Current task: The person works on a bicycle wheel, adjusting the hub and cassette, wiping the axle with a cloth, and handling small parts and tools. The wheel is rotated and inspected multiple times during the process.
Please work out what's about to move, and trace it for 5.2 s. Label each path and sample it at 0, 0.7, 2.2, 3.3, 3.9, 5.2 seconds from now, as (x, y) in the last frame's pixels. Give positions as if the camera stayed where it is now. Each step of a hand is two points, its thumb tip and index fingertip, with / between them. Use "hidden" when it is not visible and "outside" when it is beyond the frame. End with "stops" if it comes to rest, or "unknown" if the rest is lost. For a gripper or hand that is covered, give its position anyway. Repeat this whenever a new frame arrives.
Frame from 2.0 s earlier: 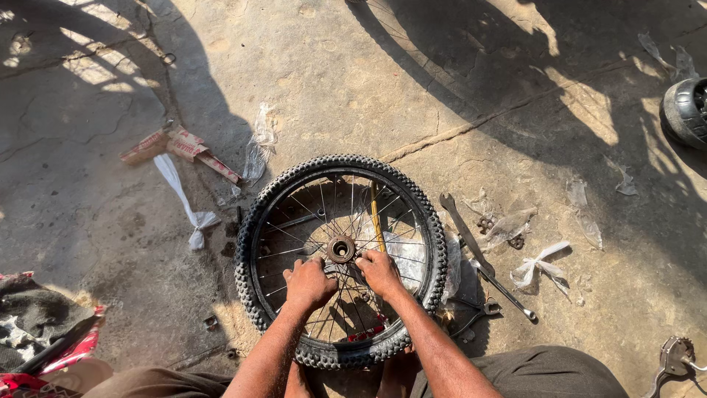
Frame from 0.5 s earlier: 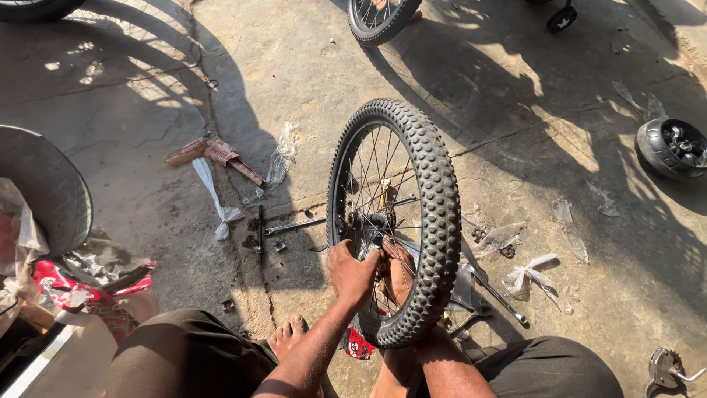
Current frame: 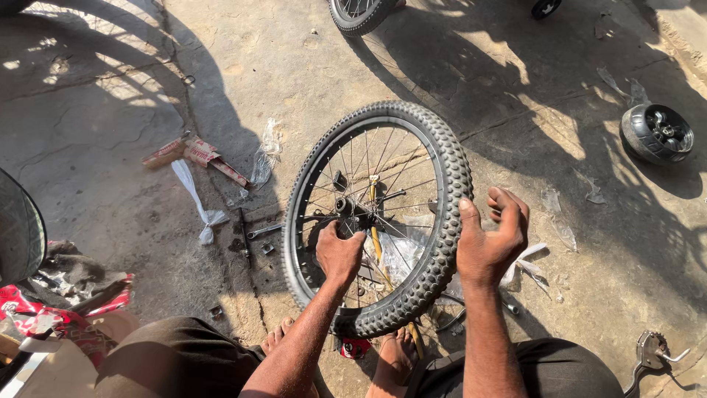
bicycle wheel with knobby black tire: (376, 219) (354, 250) (345, 261) (347, 258) (339, 256) (355, 207)
left hand: (358, 235)/(341, 227) (359, 260)/(339, 230) (341, 282)/(325, 255) (343, 280)/(328, 256) (337, 271)/(325, 250) (339, 222)/(331, 224)
right hand: (469, 203)/(487, 191) (362, 243)/(379, 225) (352, 265)/(351, 253) (354, 264)/(353, 250) (353, 274)/(359, 267) (452, 250)/(432, 249)

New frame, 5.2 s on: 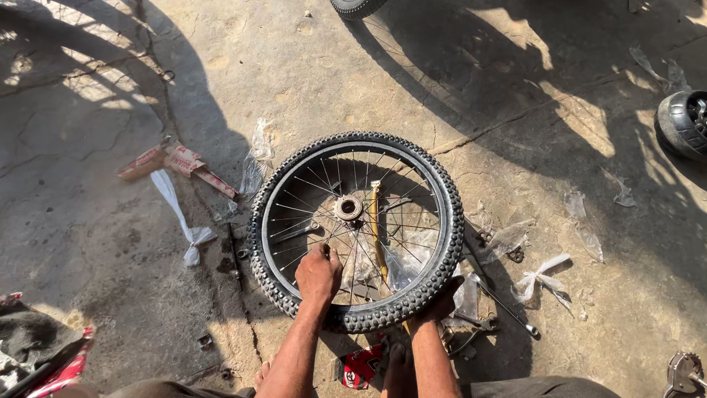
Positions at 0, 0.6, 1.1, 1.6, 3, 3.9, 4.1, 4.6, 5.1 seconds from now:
bicycle wheel with knobby black tire: (353, 229) (305, 193) (308, 199) (304, 150) (296, 167) (343, 249) (342, 243) (342, 241) (539, 170)
left hand: (335, 249)/(327, 249) (305, 239)/(290, 218) (299, 242)/(289, 241) (284, 208)/(273, 202) (258, 237)/(274, 244) (358, 284)/(344, 280) (357, 280)/(345, 278) (357, 265)/(347, 262) (479, 262)/(469, 242)
right hand: (459, 278)/(437, 274) (360, 232)/(365, 223) (330, 252)/(335, 238) (330, 203)/(328, 193) (340, 220)/(327, 223) (439, 290)/(434, 295) (421, 279)/(438, 285) (432, 271)/(447, 285) (579, 231)/outside

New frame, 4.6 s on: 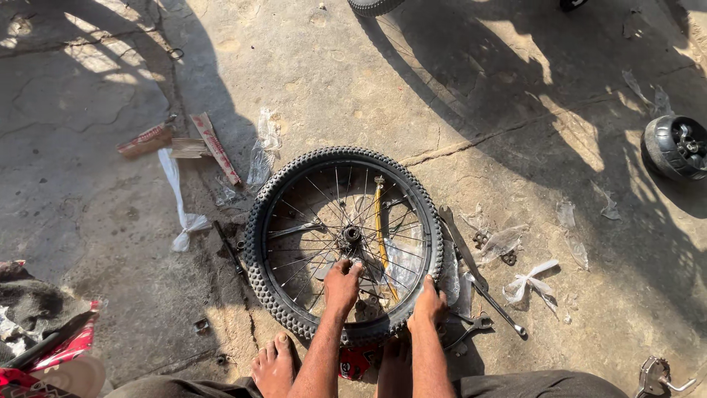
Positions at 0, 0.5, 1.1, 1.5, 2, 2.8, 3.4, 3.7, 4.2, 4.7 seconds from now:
bicycle wheel with knobby black tire: (345, 242) (559, 194) (502, 200) (539, 100) (434, 190) (488, 178) (438, 282) (438, 262) (425, 219) (432, 222)
left hand: (359, 266)/(349, 263) (484, 273)/(475, 253) (400, 260)/(398, 264) (393, 246)/(393, 253) (372, 250)/(373, 258) (397, 272)/(392, 275) (313, 254)/(324, 256) (322, 268)/(325, 251) (279, 242)/(302, 234) (279, 248)/(310, 246)
right hand: (429, 277)/(442, 292) (588, 252)/outside (536, 209)/(599, 156) (561, 213)/(626, 205) (429, 246)/(408, 218) (518, 204)/(577, 153) (563, 259)/(561, 250) (559, 255)/(569, 226) (553, 241)/(567, 194) (581, 234)/(595, 182)

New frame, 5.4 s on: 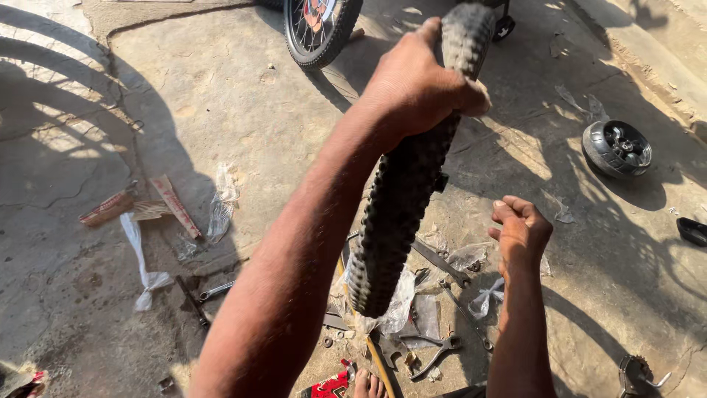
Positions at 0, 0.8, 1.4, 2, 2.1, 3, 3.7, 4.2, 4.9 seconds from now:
bicycle wheel with knobby black tire: (414, 171) (429, 205) (424, 185) (429, 177) (416, 166) (368, 262) (291, 270) (311, 280) (311, 280)
left hand: (476, 109)/(438, 27) (387, 203)/(391, 159) (396, 185)/(406, 161) (309, 251)/(284, 237) (302, 259)/(285, 255) (250, 280)/(264, 298) (213, 302)/(189, 309) outside outside
right hand: (497, 210)/(500, 202) (476, 212)/(498, 186) (483, 219)/(492, 173) (489, 189)/(502, 167) (479, 202)/(490, 175) (460, 225)/(463, 217) (328, 227)/(325, 211) outside/(122, 365) outside

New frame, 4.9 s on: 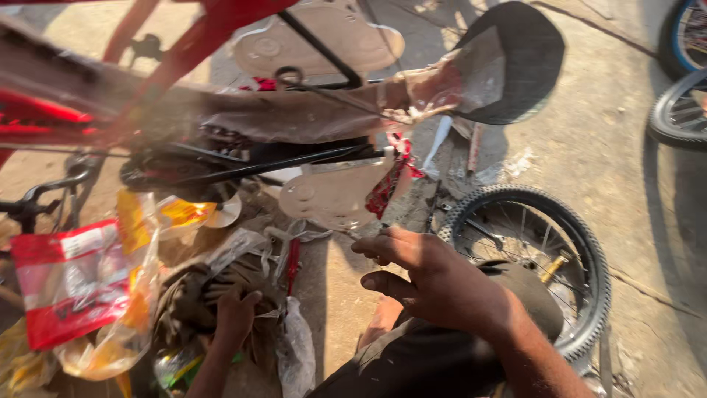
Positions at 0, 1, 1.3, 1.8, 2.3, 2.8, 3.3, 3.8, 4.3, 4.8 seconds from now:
bicycle wheel with knobby black tire: (521, 271) (521, 271) (521, 271) (526, 262) (496, 256) (492, 262) (641, 264) (612, 256) (603, 246) (596, 237)
olive-brown cloth rag: (215, 304) outside outside outside (658, 361) (605, 383) outside outside (594, 396) (603, 396)
long translucent plastic strip: (237, 248) outside outside (592, 296) (507, 262) (472, 279) (554, 284) (497, 262) (485, 253) (491, 252)
left hand: (257, 293)/(248, 296) outside outside (521, 201)/(504, 197) (493, 286)/(503, 278) (448, 223)/(433, 227) (650, 239)/(634, 204) (624, 231)/(622, 193) (617, 222)/(630, 173) (611, 206)/(627, 161)
right hand: (363, 283)/(353, 243) outside outside outside (695, 327)/(705, 326) (637, 359)/(643, 353) (706, 384)/(706, 379) (550, 301)/(550, 295) (543, 278)/(546, 279) (565, 282)/(552, 270)

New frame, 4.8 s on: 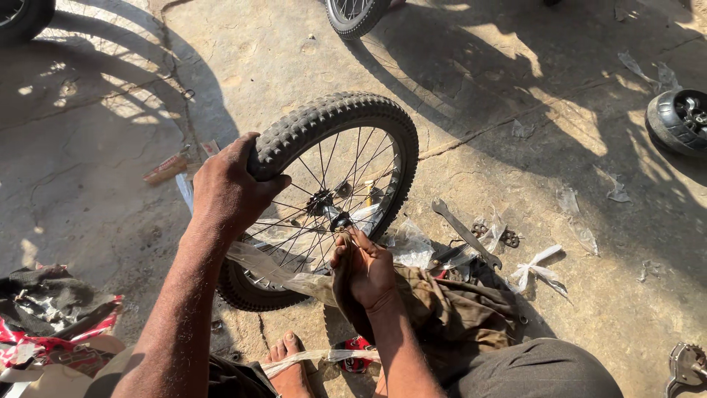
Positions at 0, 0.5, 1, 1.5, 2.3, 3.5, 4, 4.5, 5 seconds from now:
bicycle wheel with knobby black tire: (318, 202) (311, 202) (305, 196) (306, 182) (326, 200) (314, 231) (273, 245) (328, 215) (337, 223)
olive-brown cloth rag: (436, 310) (418, 312) (422, 301) (423, 308) (433, 313) (558, 321) stops
long translucent plastic strip: (285, 276) (269, 295) (275, 304) (265, 287) (285, 314) (319, 314) (375, 359) (400, 342) (400, 342)
left hand: (288, 182)/(259, 136) (272, 185)/(243, 138) (258, 180)/(236, 136) (240, 159)/(214, 132) (285, 200)/(264, 160) (305, 206)/(264, 153) (234, 214)/(207, 186) (267, 251)/(257, 248) (317, 245)/(300, 230)
right hand: (358, 235)/(343, 236) (350, 252)/(335, 229) (403, 233)/(410, 237) (358, 242)/(359, 238) (369, 309)/(373, 296) (365, 324)/(358, 276) (411, 333)/(418, 328) (472, 238)/(483, 226) (470, 249)/(478, 235)

